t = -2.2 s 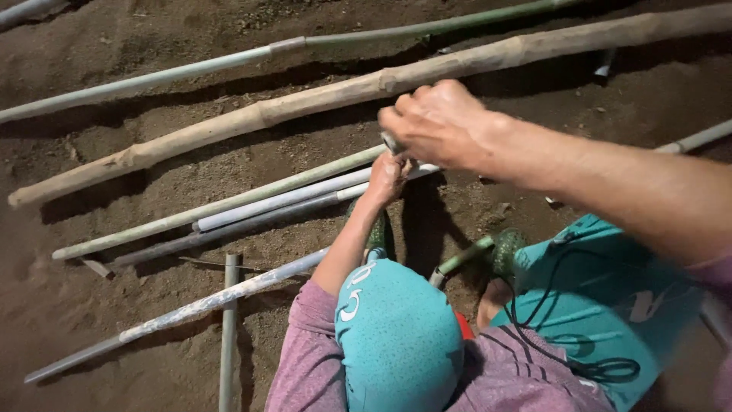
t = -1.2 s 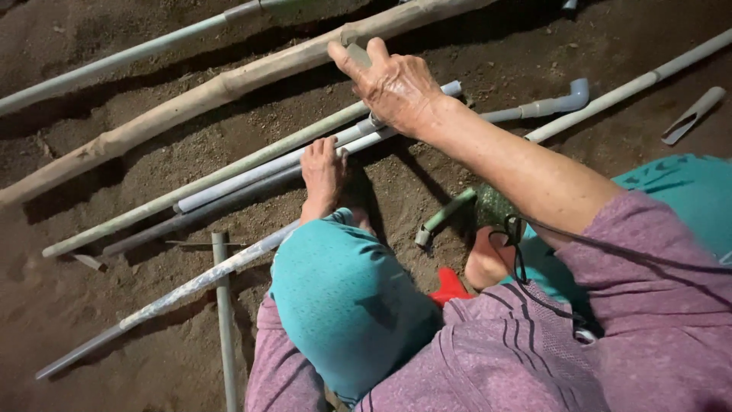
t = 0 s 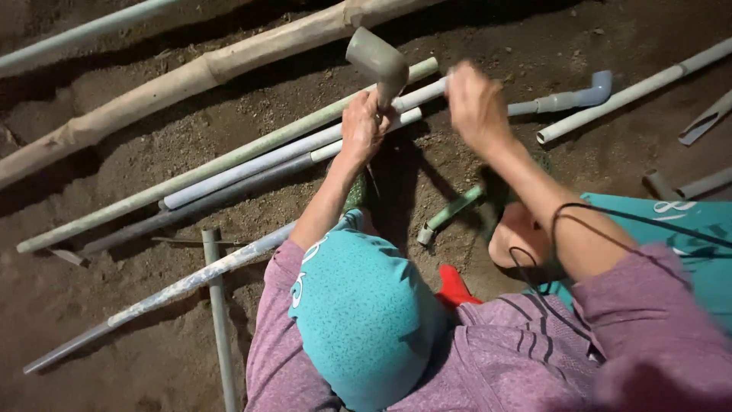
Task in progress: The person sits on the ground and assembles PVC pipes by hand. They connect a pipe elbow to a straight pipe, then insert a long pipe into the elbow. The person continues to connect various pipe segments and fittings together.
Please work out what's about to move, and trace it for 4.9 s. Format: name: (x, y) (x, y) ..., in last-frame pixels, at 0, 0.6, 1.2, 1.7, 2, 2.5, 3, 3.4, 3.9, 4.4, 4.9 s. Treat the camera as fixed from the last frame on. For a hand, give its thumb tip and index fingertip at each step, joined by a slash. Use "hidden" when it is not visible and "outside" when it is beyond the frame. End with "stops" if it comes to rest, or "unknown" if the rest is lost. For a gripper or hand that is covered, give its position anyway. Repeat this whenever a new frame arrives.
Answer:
gray pipe with elbow fitting: (383, 66) (370, 98) (348, 109) (330, 126) (326, 124) (327, 130) (336, 133) (335, 132) (337, 129) (349, 80) (383, 63)
short green pipe: (454, 208) (447, 208) (512, 66) (518, 55) (514, 58) (501, 63) (495, 62) (493, 68) (523, 62) (519, 76) (519, 76)
left hand: (384, 115)/(382, 99) (380, 115)/(373, 102) (377, 116)/(369, 103) (379, 121)/(373, 108) (375, 121)/(368, 106) (373, 122)/(367, 108) (374, 127)/(366, 111) (369, 125)/(364, 112) (374, 127)/(362, 106) (357, 127)/(356, 120) (373, 122)/(372, 86)
right hand: (459, 75)/(451, 97) (448, 212)/(448, 192) (508, 65)/(515, 68) (505, 55)/(506, 63) (500, 60)/(509, 67) (476, 68)/(485, 78) (487, 61)/(491, 75) (480, 72)/(487, 82) (516, 54)/(516, 63) (400, 141)/(398, 141) (360, 129)/(358, 102)

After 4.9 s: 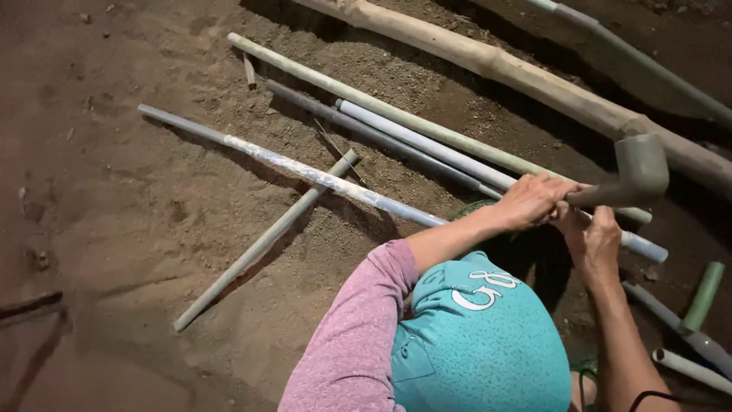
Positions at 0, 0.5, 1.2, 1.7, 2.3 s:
white PVC pipe with tee branch: (498, 180) (490, 175) (597, 212) outside outside
gray pipe with elbow fitting: (629, 183) (623, 186) outside outside hidden
left hand: (556, 209)/(588, 186) (487, 175)/(482, 173) (384, 124)/(395, 126) (422, 113)/(445, 117) (438, 131)/(445, 149)
right hand: (559, 207)/(578, 189) (550, 195)/(555, 186) outside/(720, 225) outside outside

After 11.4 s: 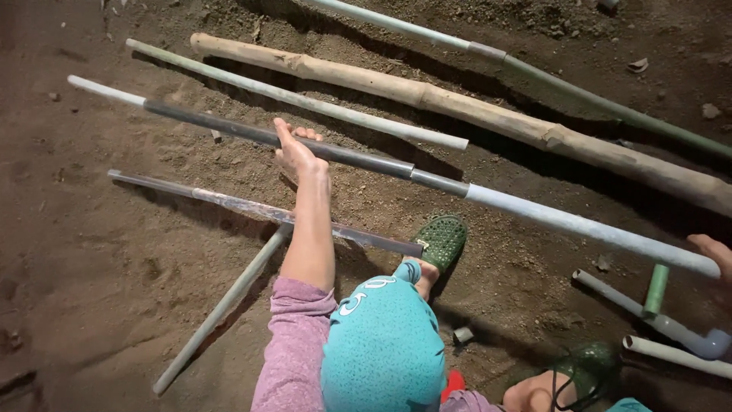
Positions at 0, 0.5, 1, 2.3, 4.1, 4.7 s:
white PVC pipe with tee branch: hidden hidden (654, 254) (693, 267) (700, 254) (653, 291)
dark gray pipe with white end: (242, 130) (238, 128) (252, 133) (360, 160) stops
left hand: (277, 121)/(288, 128) (278, 119)/(290, 129) (286, 124)/(294, 135) (468, 217)/(471, 189) (430, 220)/(426, 208) (412, 189)/(425, 185)

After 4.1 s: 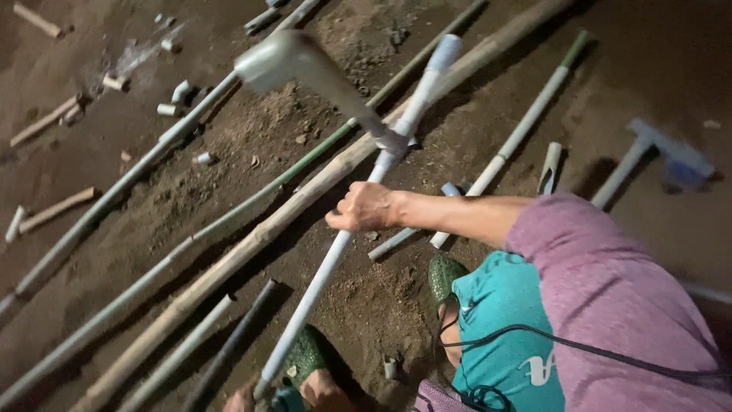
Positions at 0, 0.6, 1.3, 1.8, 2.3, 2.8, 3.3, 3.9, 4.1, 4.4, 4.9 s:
white PVC pipe with tee branch: (360, 206) (385, 234) (328, 224) (312, 273) (287, 288) (294, 286) (297, 286) (260, 288) (243, 302) (242, 313) (248, 311)
gray pipe with elbow fitting: (315, 71) (355, 132) (282, 90) (373, 158) (350, 212) (321, 218) (339, 237) (304, 233) (289, 238) (288, 236) (293, 229)
left hand: (258, 374)/(245, 374) (243, 366)/(245, 353) (279, 319)/(273, 312) (267, 337)/(257, 334) (247, 348)/(239, 345) (308, 280)/(291, 250) (359, 247)/(346, 241) (339, 245)/(326, 234) (317, 242)/(303, 235) (315, 243)/(303, 237) (317, 241)/(300, 224)
right hand: (344, 218)/(334, 218) (396, 239)/(373, 231) (318, 238)/(294, 226) (367, 208)/(383, 206) (339, 236)/(333, 228) (330, 240)/(339, 232) (338, 211)/(324, 199) (292, 261)/(285, 235) (284, 261)/(259, 235) (283, 254)/(252, 231) (297, 240)/(257, 222)

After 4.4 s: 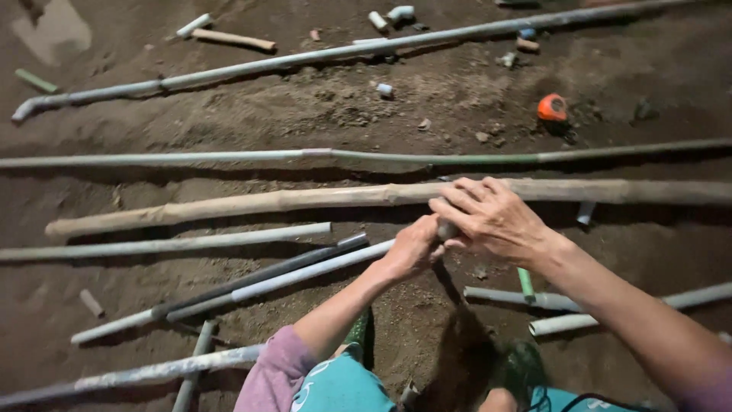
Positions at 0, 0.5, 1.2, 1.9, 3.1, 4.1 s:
white PVC pipe with tee branch: (355, 257) (352, 257) (355, 255) (362, 259) (369, 285) (378, 281)
gray pipe with elbow fitting: (446, 227) (450, 222) (445, 210) (444, 202) (321, 181) (291, 213)
left hand: (453, 247)/(445, 232) (451, 245)/(449, 218) (444, 231)/(443, 217) (436, 232)/(440, 218) (357, 206)/(353, 205) (309, 215)/(317, 223)
right hand: (441, 243)/(434, 203) (454, 238)/(440, 197) (440, 222)/(445, 180) (487, 226)/(484, 182) (477, 300)/(485, 284) (444, 377)/(456, 373)

